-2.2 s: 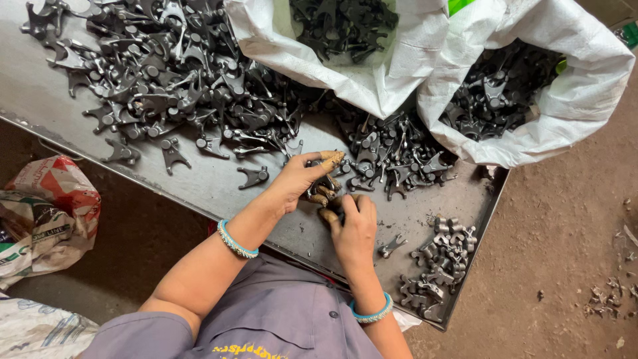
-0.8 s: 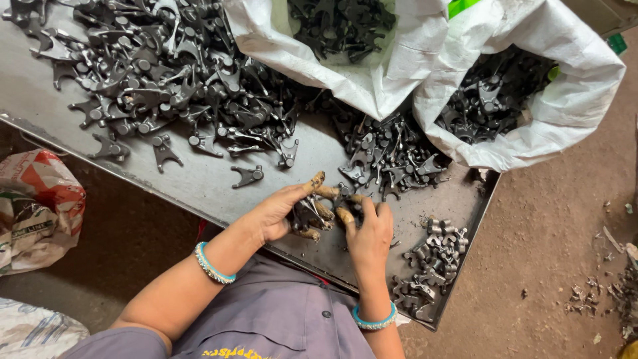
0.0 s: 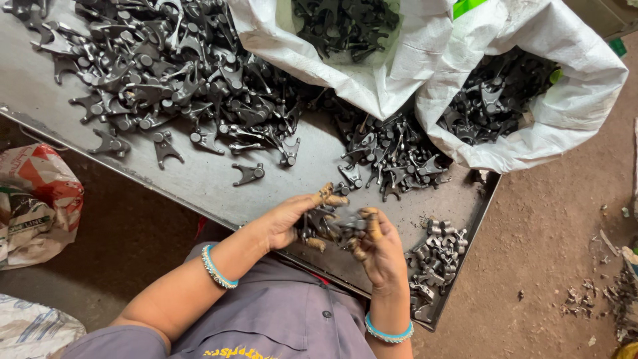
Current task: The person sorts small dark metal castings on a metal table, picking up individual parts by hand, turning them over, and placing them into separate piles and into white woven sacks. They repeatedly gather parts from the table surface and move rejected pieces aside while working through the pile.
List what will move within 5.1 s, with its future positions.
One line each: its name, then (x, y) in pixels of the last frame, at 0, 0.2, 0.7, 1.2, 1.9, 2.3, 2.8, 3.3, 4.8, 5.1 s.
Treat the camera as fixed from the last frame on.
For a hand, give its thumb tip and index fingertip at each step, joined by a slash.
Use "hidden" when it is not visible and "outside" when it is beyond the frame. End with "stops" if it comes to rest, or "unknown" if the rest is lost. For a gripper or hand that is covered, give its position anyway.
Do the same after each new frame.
forked metal casting: (350, 177) (350, 177) (333, 198) (346, 216) (282, 186) (295, 201) hidden hidden hidden hidden
left hand: (325, 191)/(343, 200) (327, 186)/(347, 203) (305, 11)/outside (342, 203)/(344, 192) (286, 148)/(304, 160) (308, 165)/(323, 176) (350, 150)/(350, 122) (340, 158)/(350, 138) (325, 189)/(334, 200) (320, 185)/(332, 182)
right hand: (373, 218)/(363, 215) (358, 202)/(368, 195) (351, 204)/(361, 194) (368, 217)/(363, 201) (317, 216)/(331, 191) (338, 224)/(355, 207) (347, 165)/(361, 141) (330, 231)/(349, 207) (347, 224)/(365, 209) (349, 213)/(364, 201)

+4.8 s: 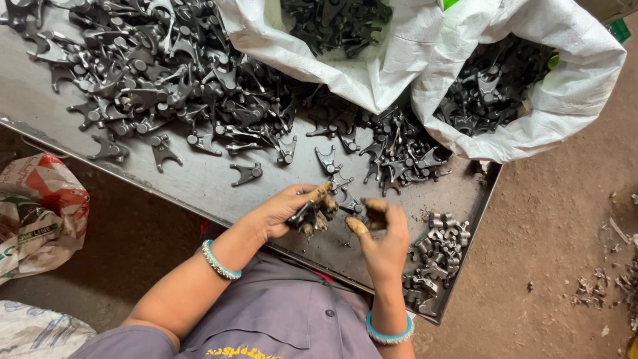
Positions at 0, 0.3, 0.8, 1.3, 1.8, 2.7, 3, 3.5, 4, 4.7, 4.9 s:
handful of dark metal castings: (308, 213) (306, 206) (311, 215) (313, 211) (318, 221) (312, 227) (323, 153) hidden hidden hidden hidden
forked metal casting: (353, 208) (350, 200) (364, 214) (333, 206) hidden hidden hidden hidden hidden hidden hidden
forked metal casting: hidden hidden hidden hidden hidden (359, 218) (380, 238) (391, 247) (391, 247) (391, 247) hidden
forked metal casting: hidden hidden hidden hidden hidden (343, 189) (343, 189) (341, 194) (363, 212) hidden hidden
forked metal casting: (327, 160) (327, 160) (327, 160) (327, 160) (327, 160) (327, 160) (327, 160) (327, 160) (335, 172) (345, 187) (356, 184)
left hand: (325, 187)/(335, 197) (320, 183)/(332, 179) (329, 192)/(342, 193) (321, 180)/(339, 190) (327, 188)/(339, 216) (324, 189)/(342, 196) (317, 104)/(343, 124) (360, 124)/(355, 108) (336, 191)/(345, 167) (300, 147)/(321, 153) (311, 159)/(319, 152)
right hand: (348, 221)/(366, 205) (351, 210)/(365, 197) (393, 215)/(378, 208) (349, 213)/(355, 193) (337, 218)/(344, 188) (352, 227)/(365, 204) (378, 241)/(388, 228) (330, 203)/(344, 188) (386, 215)/(379, 211) (340, 193)/(351, 179) (372, 188)/(371, 179)

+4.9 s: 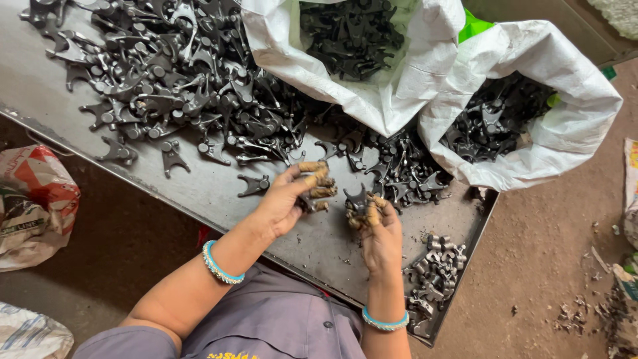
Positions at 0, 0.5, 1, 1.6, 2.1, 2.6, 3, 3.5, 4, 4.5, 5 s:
handful of dark metal castings: (307, 197) (325, 207) (319, 186) (320, 221) (309, 211) (301, 205) (308, 211) (299, 208) (300, 212) (308, 227) (324, 207)
forked metal casting: hidden hidden hidden hidden hidden hidden hidden (337, 234) (352, 244) (367, 245) hidden
left hand: (314, 172)/(322, 166) (333, 180)/(338, 180) (341, 164)/(342, 150) (333, 191)/(352, 206) (321, 182)/(337, 190) (311, 176)/(331, 186) (322, 181)/(342, 190) (311, 178)/(329, 187) (312, 180)/(331, 191) (322, 195)/(344, 210) (326, 172)/(349, 180)
right hand: (372, 205)/(370, 196) (358, 180)/(369, 166) (347, 212)/(358, 206) (376, 214)/(387, 199) (348, 219)/(375, 204) (361, 207)/(375, 200) (375, 223)/(387, 209) (329, 244)/(341, 221) (348, 255)/(363, 236) (378, 251)/(387, 228) (353, 238)/(361, 219)

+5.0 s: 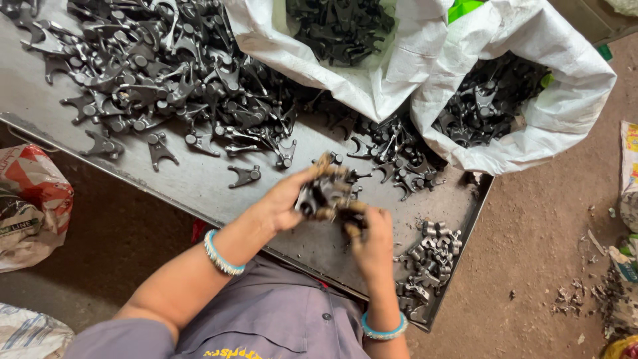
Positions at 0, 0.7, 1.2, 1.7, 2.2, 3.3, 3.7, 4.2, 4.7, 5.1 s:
forked metal casting: (352, 216) (355, 228) (347, 227) (299, 187) (312, 207) hidden hidden hidden hidden hidden
forked metal casting: hidden hidden hidden hidden hidden (333, 195) (359, 218) hidden hidden hidden
handful of dark metal castings: hidden hidden hidden hidden hidden (294, 188) (303, 199) (313, 207) (298, 199) (312, 206)
forked metal casting: hidden hidden (332, 161) (332, 161) (332, 161) (332, 161) (332, 161) (332, 161) (345, 201) (352, 211)
left hand: (320, 162)/(343, 170) (351, 172)/(354, 157) (335, 216)/(331, 216) (319, 185)/(320, 188) (340, 227)/(333, 206) (320, 190)/(321, 175) (323, 218)/(319, 180) (312, 178)/(332, 193) (305, 169)/(315, 171) (319, 183)/(322, 179)
right hand: (349, 227)/(356, 208) (356, 240)/(374, 220) (357, 233)/(368, 215) (332, 208)/(356, 190) (360, 223)/(375, 207) (320, 201)/(337, 184) (353, 231)/(371, 212) (349, 199)/(355, 187) (363, 205)/(364, 197) (372, 207)/(365, 205)

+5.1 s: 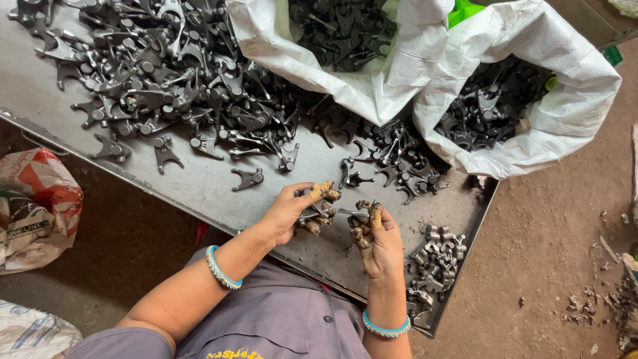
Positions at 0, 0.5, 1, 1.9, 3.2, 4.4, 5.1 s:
handful of dark metal castings: (315, 209) (330, 187) hidden hidden hidden hidden hidden
forked metal casting: (358, 179) (372, 185) (356, 208) (356, 217) (306, 202) hidden hidden
forked metal casting: (346, 170) (346, 170) (346, 170) (346, 170) (367, 212) hidden hidden
forked metal casting: hidden hidden hidden hidden hidden (352, 183) (355, 210)
left hand: (323, 187)/(326, 182) (334, 161)/(347, 167) (365, 126)/(362, 107) (345, 199)/(347, 204) (310, 166)/(333, 188) (355, 120)/(359, 94) (344, 209)/(339, 205)
right hand: (376, 210)/(369, 208) (365, 190)/(382, 180) (368, 212)/(368, 199) (371, 228)/(384, 209) (388, 213)/(382, 198) (350, 191)/(361, 182) (378, 208)/(362, 203)

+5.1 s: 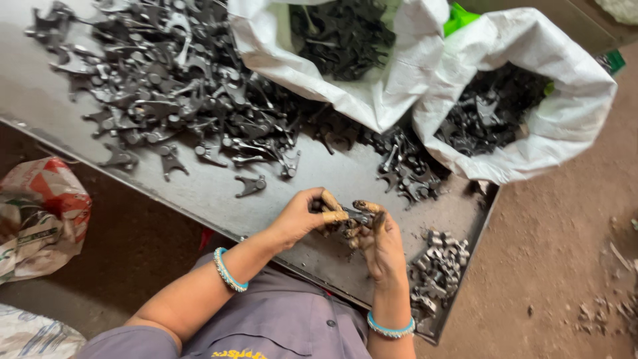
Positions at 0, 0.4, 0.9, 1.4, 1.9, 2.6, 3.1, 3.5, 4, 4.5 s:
heap of dark forked castings: (233, 113) (233, 113) (201, 107) (263, 155) (348, 168) (355, 163) stops
forked metal casting: hidden hidden hidden hidden hidden (350, 236) (370, 232) (320, 228) (324, 236) (316, 235)
forked metal casting: hidden hidden hidden hidden hidden hidden hidden (382, 222) (370, 232) hidden
left hand: (346, 215)/(341, 211) (258, 167)/(239, 138) (170, 172)/(126, 68) (241, 198)/(208, 112) (331, 196)/(327, 131) (286, 189)/(270, 165) (327, 199)/(319, 187) (333, 194)/(350, 213) (336, 198)/(349, 210) (332, 201)/(340, 204)
right hand: (380, 214)/(364, 209) (389, 127)/(407, 111) (186, 156)/(136, 92) (249, 165)/(227, 124) (366, 172)/(353, 147) (347, 248)/(359, 234) (389, 231)/(385, 229) (364, 226)/(389, 216) (373, 239)/(382, 224) (370, 201)/(373, 188)

